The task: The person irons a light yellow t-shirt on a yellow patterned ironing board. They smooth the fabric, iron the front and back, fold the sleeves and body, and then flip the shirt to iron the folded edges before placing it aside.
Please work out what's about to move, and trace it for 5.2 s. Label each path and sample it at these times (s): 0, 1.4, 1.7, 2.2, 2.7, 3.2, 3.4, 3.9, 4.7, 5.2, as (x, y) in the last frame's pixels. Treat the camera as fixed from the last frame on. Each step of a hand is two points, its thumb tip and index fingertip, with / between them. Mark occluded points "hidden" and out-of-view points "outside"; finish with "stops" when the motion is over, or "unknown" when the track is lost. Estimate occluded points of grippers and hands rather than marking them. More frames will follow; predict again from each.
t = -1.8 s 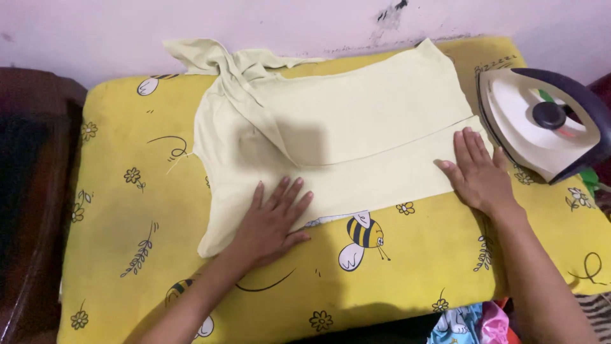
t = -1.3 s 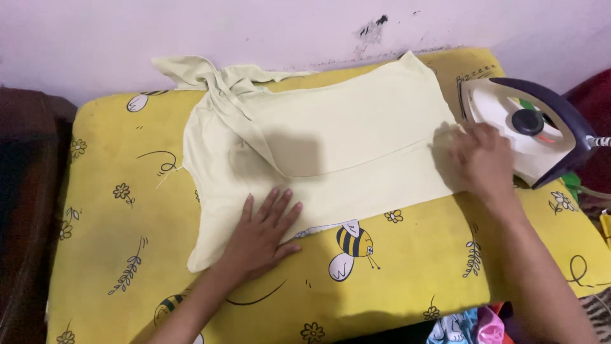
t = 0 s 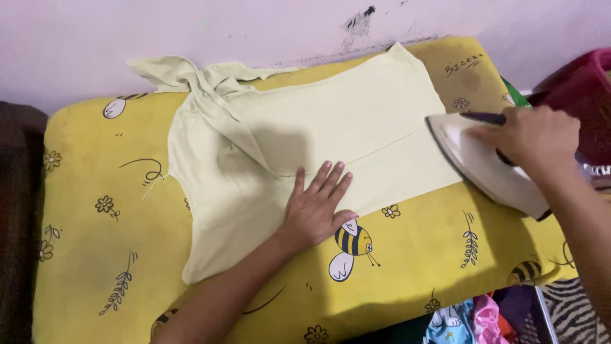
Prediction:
light yellow long-sleeved t-shirt: (310, 158) (315, 153) (304, 158) (297, 157) (299, 153) (308, 161) (307, 159) (313, 158) (329, 143) (316, 157)
white and purple electric iron: (501, 162) (280, 231) (254, 240) (272, 241) (236, 241) (296, 235) (437, 196) (481, 94) (494, 89) (494, 89)
left hand: (356, 216)/(349, 176) (191, 296)/(189, 273) (186, 281)/(171, 266) (185, 280)/(148, 265) (180, 283)/(142, 265) (182, 282)/(148, 264) (183, 279)/(149, 264) (185, 279)/(165, 243) (225, 230)/(229, 214) (209, 233)/(208, 204)
right hand: (462, 131)/(509, 131) (260, 242)/(279, 209) (244, 244)/(251, 217) (270, 244)/(282, 218) (228, 248)/(236, 222) (273, 244)/(301, 217) (411, 173)/(451, 167) (453, 57)/(498, 62) (141, 81)/(137, 83) unknown

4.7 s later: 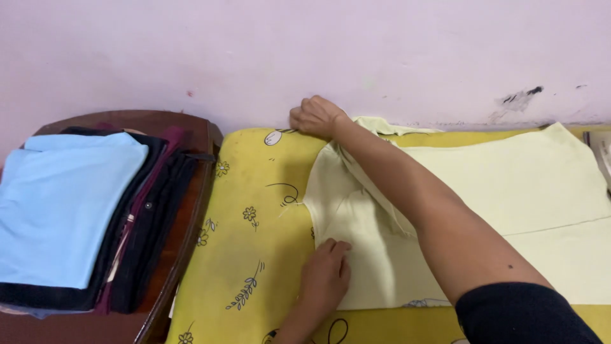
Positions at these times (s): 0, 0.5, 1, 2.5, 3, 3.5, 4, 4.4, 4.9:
light yellow long-sleeved t-shirt: (468, 205) (461, 218) (470, 224) (466, 224) (462, 215) (472, 213) (462, 209) stops
white and purple electric iron: (601, 158) (601, 158) (601, 158) (601, 158) (601, 158) (601, 158) (601, 158) outside (598, 238)
left hand: (344, 261)/(350, 247) (331, 259)/(337, 232) (339, 257)/(338, 234) (406, 236)/(384, 231) (420, 212)/(424, 199) (467, 260)/(472, 237) (472, 277)/(476, 239) (443, 271)/(444, 232) (376, 291)/(370, 247)

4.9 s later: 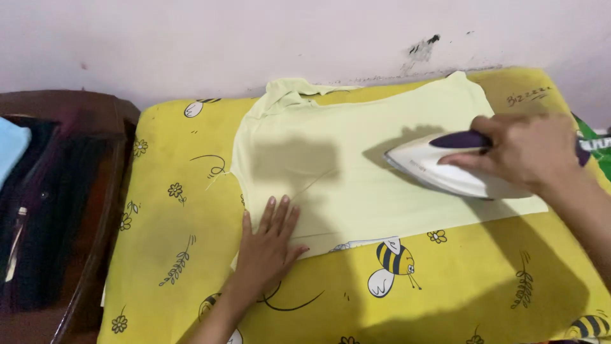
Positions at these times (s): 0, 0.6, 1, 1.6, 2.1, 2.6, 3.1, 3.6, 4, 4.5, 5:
light yellow long-sleeved t-shirt: (372, 167) (372, 167) (372, 167) (372, 167) (372, 167) (371, 191) (373, 229) (370, 227) (379, 220) (385, 223) (383, 222)
white and purple electric iron: (468, 167) (374, 188) (354, 193) (556, 181) (564, 130) (570, 132) stops
left hand: (306, 246)/(296, 207) (297, 241)/(277, 207) (296, 238)/(272, 205) (296, 241)/(272, 202) (278, 277)/(282, 251) (220, 294)/(241, 288) (297, 204)/(292, 178) (320, 174)/(312, 159) (435, 142)/(422, 139) (442, 134)/(431, 135) (434, 131)/(431, 134)
right hand: (445, 162)/(476, 140) (344, 201)/(364, 174) (324, 214)/(339, 182) (515, 142)/(576, 149) (537, 122)/(543, 103) (530, 230)/(529, 225) (431, 186)/(430, 158) (474, 124)/(477, 111) (483, 119)/(492, 113) (483, 122)/(482, 109) (476, 115)/(473, 112)

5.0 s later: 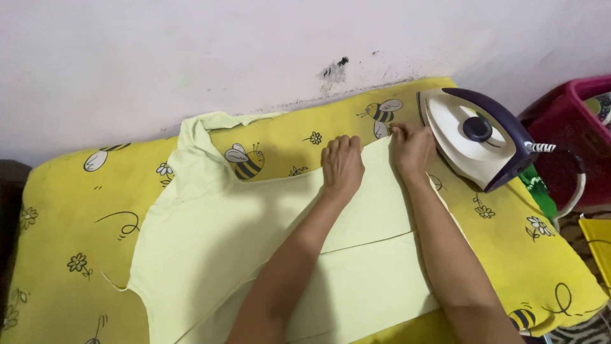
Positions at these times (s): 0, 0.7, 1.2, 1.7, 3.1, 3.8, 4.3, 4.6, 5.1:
light yellow long-sleeved t-shirt: (320, 253) (322, 251) (318, 255) (316, 253) (311, 259) (311, 259) (311, 259) (311, 259) (312, 273)
white and purple electric iron: (474, 137) (474, 137) (474, 137) (474, 137) (404, 182) (297, 191) (446, 147) (468, 127) (467, 133)
left hand: (358, 150)/(356, 153) (353, 153)/(352, 147) (337, 155)/(334, 158) (344, 154)/(339, 153) (284, 91)/(287, 67) (204, 213)/(209, 199) (198, 210)/(207, 191) (187, 161)/(171, 166) (176, 241)/(169, 242)
right hand: (395, 129)/(392, 126) (382, 159)/(391, 144) (384, 158)/(381, 142) (370, 160)/(375, 141) (380, 187)/(402, 165) (271, 192)/(282, 167) (413, 127)/(454, 127) (422, 110)/(437, 94) (433, 174)/(422, 165)

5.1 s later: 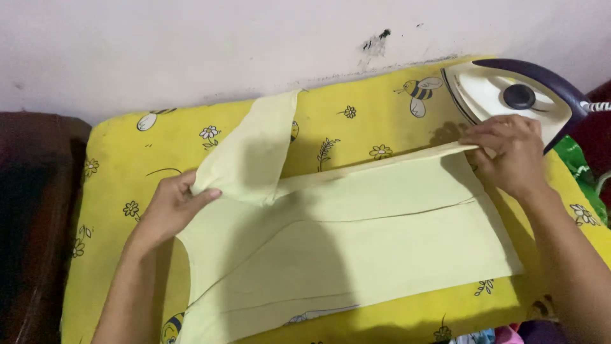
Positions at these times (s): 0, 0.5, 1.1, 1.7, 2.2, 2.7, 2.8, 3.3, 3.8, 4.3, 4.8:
light yellow long-sleeved t-shirt: (339, 239) (338, 252) (348, 247) (330, 250) (332, 253) (330, 254) (332, 255) (334, 222) (342, 223) (341, 217) (342, 198)
left hand: (221, 189)/(215, 190) (222, 277)/(226, 263) (212, 295)/(195, 291) (175, 222)/(181, 215) (185, 224)/(190, 210) (223, 232)/(221, 206) (215, 225)/(213, 209) (202, 198)/(191, 203) (205, 190)/(206, 188) (206, 185)/(207, 189) (212, 172)/(210, 168)
right hand: (471, 148)/(460, 139) (497, 219)/(479, 203) (491, 226)/(475, 208) (310, 264)/(301, 242) (243, 298)/(227, 272) (435, 192)/(450, 174) (463, 173)/(472, 173) (469, 139)/(484, 138) (255, 137)/(265, 131) (432, 148)/(418, 132) (444, 136)/(444, 122)

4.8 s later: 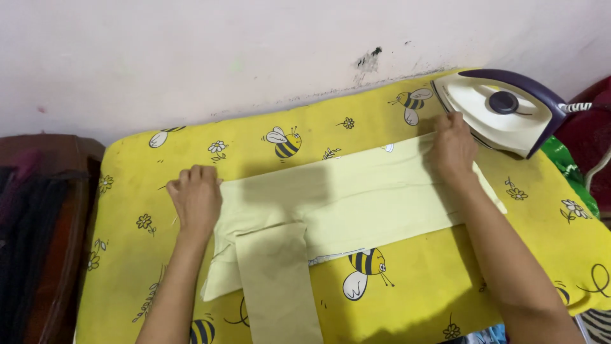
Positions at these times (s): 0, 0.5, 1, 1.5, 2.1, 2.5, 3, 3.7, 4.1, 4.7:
light yellow long-sleeved t-shirt: (344, 203) (344, 202) (346, 203) (335, 219) (332, 211) (334, 220) (332, 205) (337, 206) (339, 205) (319, 223)
white and purple electric iron: (498, 110) (498, 110) (487, 109) (309, 185) (259, 188) (359, 182) (465, 154) (484, 126) stops
left hand: (220, 183)/(218, 179) (267, 202)/(262, 177) (203, 188)/(201, 190) (188, 187)/(191, 179) (189, 189)/(187, 179) (193, 189)/(190, 178) (192, 188)/(191, 179) (193, 188)/(195, 181) (192, 188)/(193, 183) (277, 235)/(276, 199)
right hand: (436, 140)/(435, 128) (429, 153)/(446, 138) (463, 80)/(489, 77) (282, 187)/(299, 166) (239, 196)/(251, 169) (342, 189)/(359, 166) (434, 133)/(482, 134) (425, 141)/(439, 109) outside/(300, 302) outside

